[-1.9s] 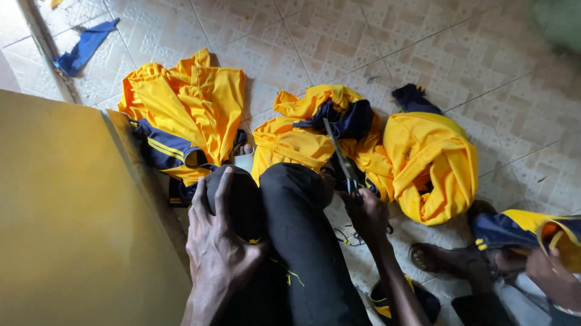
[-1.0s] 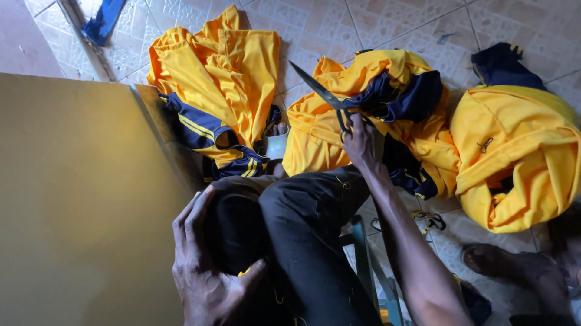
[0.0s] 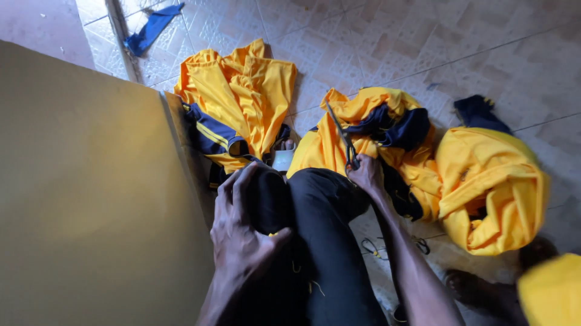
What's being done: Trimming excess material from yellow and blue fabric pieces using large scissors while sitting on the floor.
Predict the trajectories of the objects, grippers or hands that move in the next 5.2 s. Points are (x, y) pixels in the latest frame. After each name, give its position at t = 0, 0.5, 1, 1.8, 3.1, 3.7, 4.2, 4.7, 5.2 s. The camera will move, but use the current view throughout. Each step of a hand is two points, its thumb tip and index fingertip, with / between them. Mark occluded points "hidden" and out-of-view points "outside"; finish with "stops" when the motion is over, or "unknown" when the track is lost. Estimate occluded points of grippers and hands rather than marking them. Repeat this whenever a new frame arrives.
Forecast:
large black-handled scissors: (345, 138) (342, 141) (346, 137) (368, 62) (356, 132) (363, 109) (386, 94) (392, 133) (419, 140)
yellow and navy garment: (322, 152) (322, 152) (322, 152) (331, 152) (330, 154) (330, 160) (326, 168) (337, 191) (339, 206)
left hand: (286, 233)/(258, 165) (283, 244)/(254, 179) (299, 180)/(282, 155) (356, 161)/(356, 148) (344, 162)/(338, 166) (338, 129)/(339, 134) (332, 177)/(311, 152) (342, 140)/(343, 155) (318, 182)/(330, 182)
right hand: (349, 167)/(355, 167) (350, 164)/(354, 155) (350, 161)/(353, 157) (377, 102)/(387, 88) (352, 161)/(355, 159) (355, 135)/(354, 136) (341, 150)/(362, 145) (357, 173)/(365, 170) (373, 186)/(390, 184)

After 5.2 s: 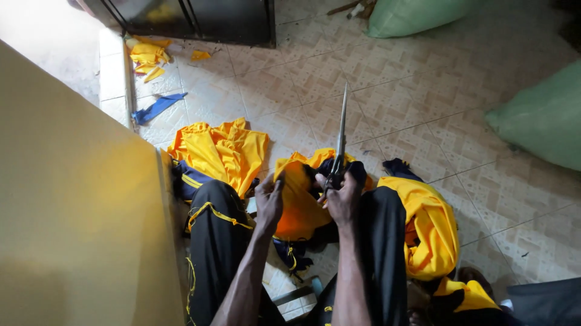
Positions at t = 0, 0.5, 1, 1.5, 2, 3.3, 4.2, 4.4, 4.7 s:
large black-handled scissors: (340, 147) (320, 161) (342, 138) (327, 153) (325, 169) (310, 222) (302, 227) (293, 236) (290, 248)
yellow and navy garment: (298, 201) (295, 212) (301, 209) (304, 229) (294, 232) (282, 213) (283, 211) stops
left hand: (283, 174)/(291, 175) (317, 243)/(319, 232) (295, 193)/(285, 160) (297, 226)/(282, 224) (311, 226)/(303, 229) (289, 220)/(278, 207) (287, 203)/(284, 194) (280, 198)/(280, 197) (269, 197)/(272, 200)
right hand: (318, 176)/(329, 178) (317, 195)/(311, 191) (318, 190)/(323, 178) (325, 200)/(327, 188) (321, 199)/(330, 198) (297, 242)/(309, 258) (307, 247)/(304, 267) (306, 256)/(300, 277) (307, 270)/(303, 290)

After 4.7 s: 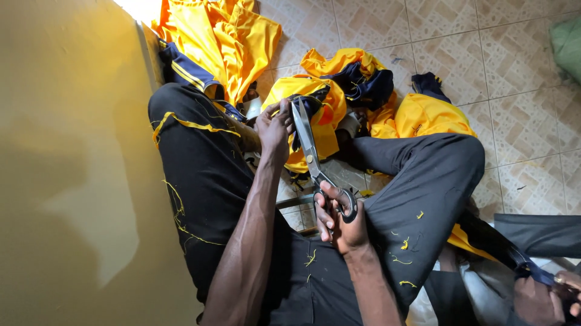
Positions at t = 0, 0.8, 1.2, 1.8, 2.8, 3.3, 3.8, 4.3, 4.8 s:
large black-handled scissors: (310, 159) (312, 151) (324, 145) (320, 150) (323, 147) (326, 149) (324, 154) (329, 150) (322, 152)
left hand: (287, 97)/(290, 101) (299, 99)/(298, 102) (302, 111)/(293, 98) (297, 115)/(290, 93) (303, 119)/(297, 97) (298, 113)/(292, 99) (296, 112)/(285, 97) (298, 115)/(292, 95) (295, 112)/(285, 89)
right hand: (327, 184)/(321, 203) (320, 171)/(318, 195) (336, 169)/(325, 193) (308, 184)/(337, 195) (309, 178)/(334, 193) (317, 180)/(339, 194) (321, 188)/(339, 195) (321, 182)/(338, 196) (316, 188)/(338, 199)

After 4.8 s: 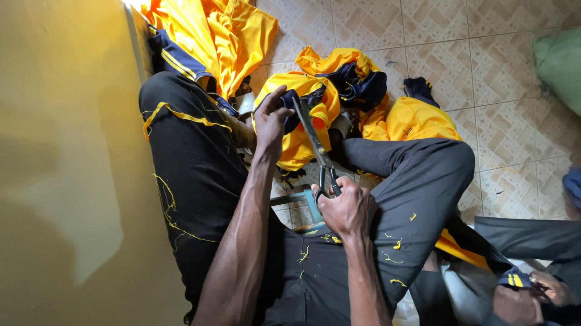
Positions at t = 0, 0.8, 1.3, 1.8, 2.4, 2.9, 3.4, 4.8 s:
left hand: (293, 109)/(284, 85) (290, 109)/(282, 84) (295, 113)/(290, 83) (303, 120)/(295, 83) (305, 124)/(295, 88) (298, 122)/(293, 84) (301, 116)/(289, 82) (303, 109)/(288, 75)
right hand: (312, 187)/(334, 199) (323, 197)/(333, 196) (325, 195)/(331, 197) (312, 181)/(332, 198) (319, 182)/(335, 198) (311, 182)/(334, 198) (312, 180)/(334, 197) (315, 177)/(334, 195)

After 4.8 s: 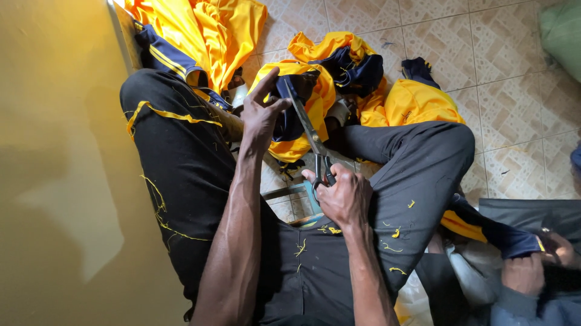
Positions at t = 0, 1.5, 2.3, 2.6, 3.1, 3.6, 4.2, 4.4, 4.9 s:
left hand: (293, 100)/(275, 65) (293, 113)/(277, 70) (290, 112)/(269, 66) (301, 122)/(287, 69) (293, 83)/(284, 67) (296, 96)/(276, 65) (298, 105)/(281, 67) (298, 107)/(282, 67) (303, 116)/(285, 67)
right hand: (309, 170)/(329, 188) (307, 174)/(333, 188) (302, 169)/(330, 187) (303, 169)/(330, 186) (305, 172)/(327, 188) (297, 173)/(327, 185) stops

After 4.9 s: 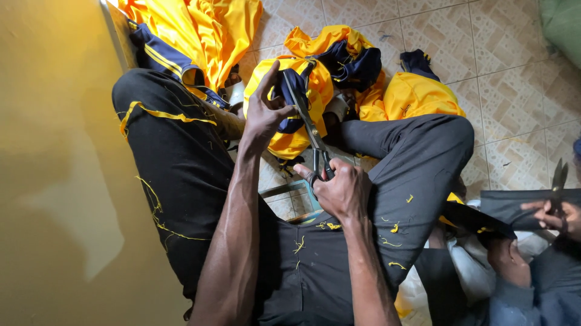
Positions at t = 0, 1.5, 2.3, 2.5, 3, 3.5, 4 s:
large black-handled scissors: (313, 134) (315, 136) (329, 122) (338, 91) (339, 88) (347, 85) (340, 95)
left hand: (299, 112)/(278, 62) (292, 100)/(281, 70) (301, 107)/(289, 76) (317, 127)/(323, 94) (306, 109)/(306, 112) (319, 131)/(317, 129) (312, 115)/(299, 76)
right hand: (296, 166)/(327, 184) (310, 170)/(328, 185) (317, 155)/(336, 172) (327, 135)/(336, 138) (327, 134)/(335, 135) (333, 131)/(343, 133) (336, 140)/(340, 145)

